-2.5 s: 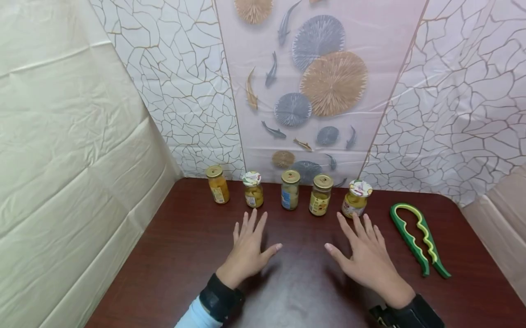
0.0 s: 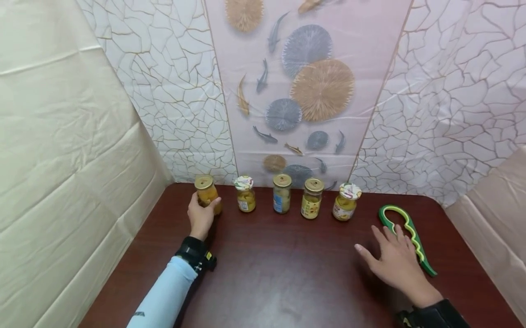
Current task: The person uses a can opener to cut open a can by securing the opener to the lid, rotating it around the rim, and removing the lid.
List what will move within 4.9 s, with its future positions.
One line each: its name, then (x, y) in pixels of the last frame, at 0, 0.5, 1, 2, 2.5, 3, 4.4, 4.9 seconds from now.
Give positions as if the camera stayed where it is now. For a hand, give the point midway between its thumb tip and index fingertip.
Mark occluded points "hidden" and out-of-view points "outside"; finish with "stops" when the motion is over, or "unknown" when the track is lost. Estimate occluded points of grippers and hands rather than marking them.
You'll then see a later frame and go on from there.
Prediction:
glass jar of orange fruit: (208, 195) (221, 222) (232, 234) (240, 233) (254, 232) (277, 231) (290, 238) (289, 240)
gold metal jar lid: (204, 182) (217, 205) (228, 217) (238, 217) (253, 217) (280, 216) (300, 218) (299, 221)
green and yellow jar opener: (406, 232) (406, 232) (403, 233) (407, 234) (405, 221) (353, 213) (299, 217) (298, 220)
left hand: (218, 193) (231, 216) (243, 229) (251, 228) (264, 227) (284, 226) (301, 230) (301, 232)
right hand: (368, 234) (402, 234) (405, 248) (408, 250) (405, 242) (363, 239) (318, 241) (317, 238)

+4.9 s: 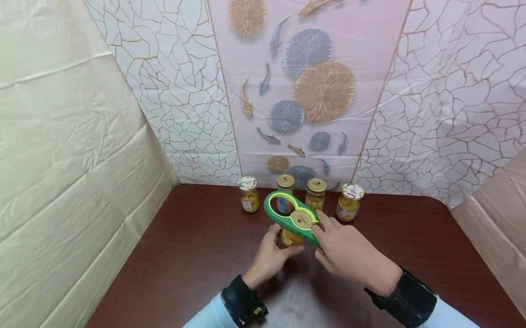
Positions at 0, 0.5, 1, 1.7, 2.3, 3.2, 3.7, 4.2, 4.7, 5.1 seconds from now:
glass jar of orange fruit: (291, 239) (290, 239) (290, 248) (290, 248) (268, 238) (227, 215) (222, 205) (215, 196) stops
gold metal jar lid: (301, 220) (299, 220) (297, 226) (298, 227) (320, 215) (323, 217) stops
green and yellow jar opener: (298, 218) (296, 219) (293, 225) (294, 226) (316, 215) (318, 215) (319, 218) stops
left hand: (303, 232) (302, 231) (302, 239) (299, 240) (278, 235) (238, 212) (231, 203) (226, 194) (226, 190) (222, 200)
right hand: (319, 237) (318, 236) (317, 238) (318, 237) (340, 231) (342, 233) (344, 235) stops

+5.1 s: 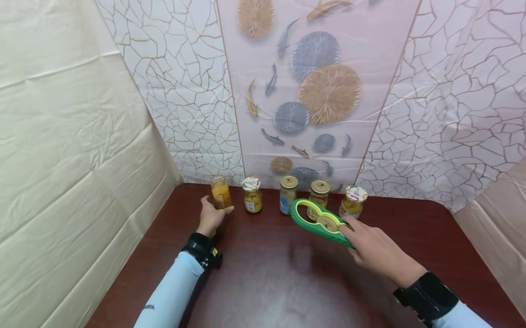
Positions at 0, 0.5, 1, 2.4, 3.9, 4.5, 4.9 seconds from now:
gold metal jar lid: (328, 222) (325, 223) (322, 224) (304, 236) (251, 259) (227, 259) (219, 246)
green and yellow jar opener: (324, 221) (321, 221) (318, 222) (300, 235) (337, 218) stops
left hand: (225, 200) (247, 226) (262, 230) (309, 230) (260, 258) (236, 261) (229, 246)
right hand: (347, 239) (344, 240) (341, 240) (320, 248) (359, 236) stops

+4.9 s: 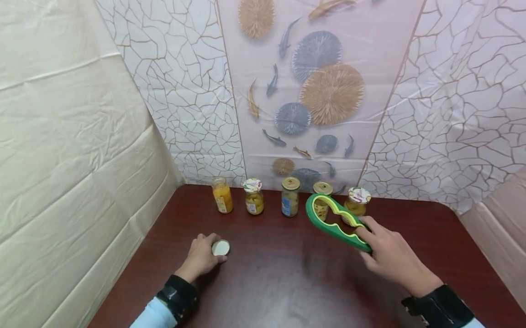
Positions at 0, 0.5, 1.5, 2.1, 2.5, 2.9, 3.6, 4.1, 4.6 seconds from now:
gold metal jar lid: (220, 248) (219, 235) stops
green and yellow jar opener: (338, 221) (336, 224) (333, 219) (327, 212) (326, 210) (323, 211) (306, 214) (300, 224) (301, 225)
short glass jar of yellow-green food: (254, 200) (254, 200) (254, 200) (254, 200) (254, 200) (255, 196) (284, 230) (293, 243) (296, 246)
white patterned jar lid: (252, 185) (252, 185) (252, 185) (252, 185) (252, 185) (252, 185) (289, 212) (299, 224) (305, 227)
left hand: (231, 248) (228, 235) (237, 231) (260, 229) (258, 201) (261, 191) (297, 223) (306, 233) (313, 235)
right hand: (361, 241) (358, 243) (357, 236) (350, 226) (348, 222) (347, 222) (331, 223) (329, 231) (329, 235)

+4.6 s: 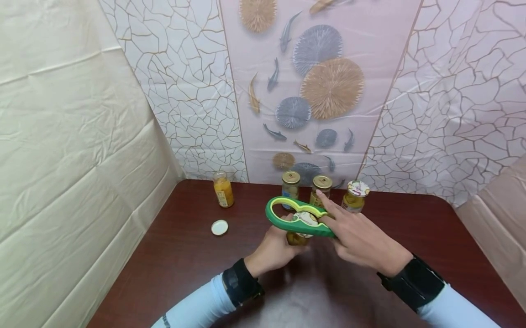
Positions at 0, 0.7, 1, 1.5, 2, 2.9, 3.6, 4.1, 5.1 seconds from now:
green and yellow jar opener: (302, 218) (303, 218) (302, 216) (301, 219) (299, 220) (302, 231) (324, 218) (330, 216) (334, 214)
short glass jar of yellow-green food: (297, 238) (299, 237) (301, 237) (299, 240) (299, 241) (301, 255) (283, 249) (265, 223) (259, 192)
white patterned jar lid: (306, 220) (308, 218) (308, 217) (307, 220) (306, 222) (307, 232) (328, 219) (334, 219) (338, 215)
left hand: (313, 228) (317, 229) (319, 227) (317, 228) (316, 229) (318, 244) (296, 240) (274, 212) (268, 185)
right hand: (329, 228) (330, 226) (332, 226) (330, 234) (327, 234) (330, 240) (350, 232) (354, 232) (355, 228)

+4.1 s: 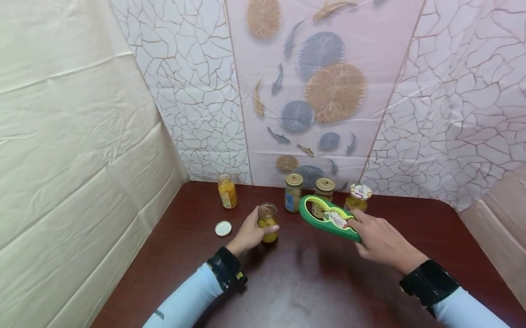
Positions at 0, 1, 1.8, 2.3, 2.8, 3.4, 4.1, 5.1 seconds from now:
green and yellow jar opener: (332, 218) (336, 215) (333, 218) (328, 224) (315, 238) (310, 239) (314, 234) (340, 208)
short glass jar of yellow-green food: (268, 223) (263, 194) stops
white patterned jar lid: (336, 220) (340, 217) (338, 220) (332, 225) (319, 238) (315, 239) (315, 233) (265, 231)
left hand: (278, 214) (271, 187) (273, 224) (286, 231) (316, 231) (320, 230) (324, 228) (278, 232)
right hand: (356, 234) (357, 230) (357, 232) (353, 236) (342, 247) (335, 246) (340, 241) (358, 223)

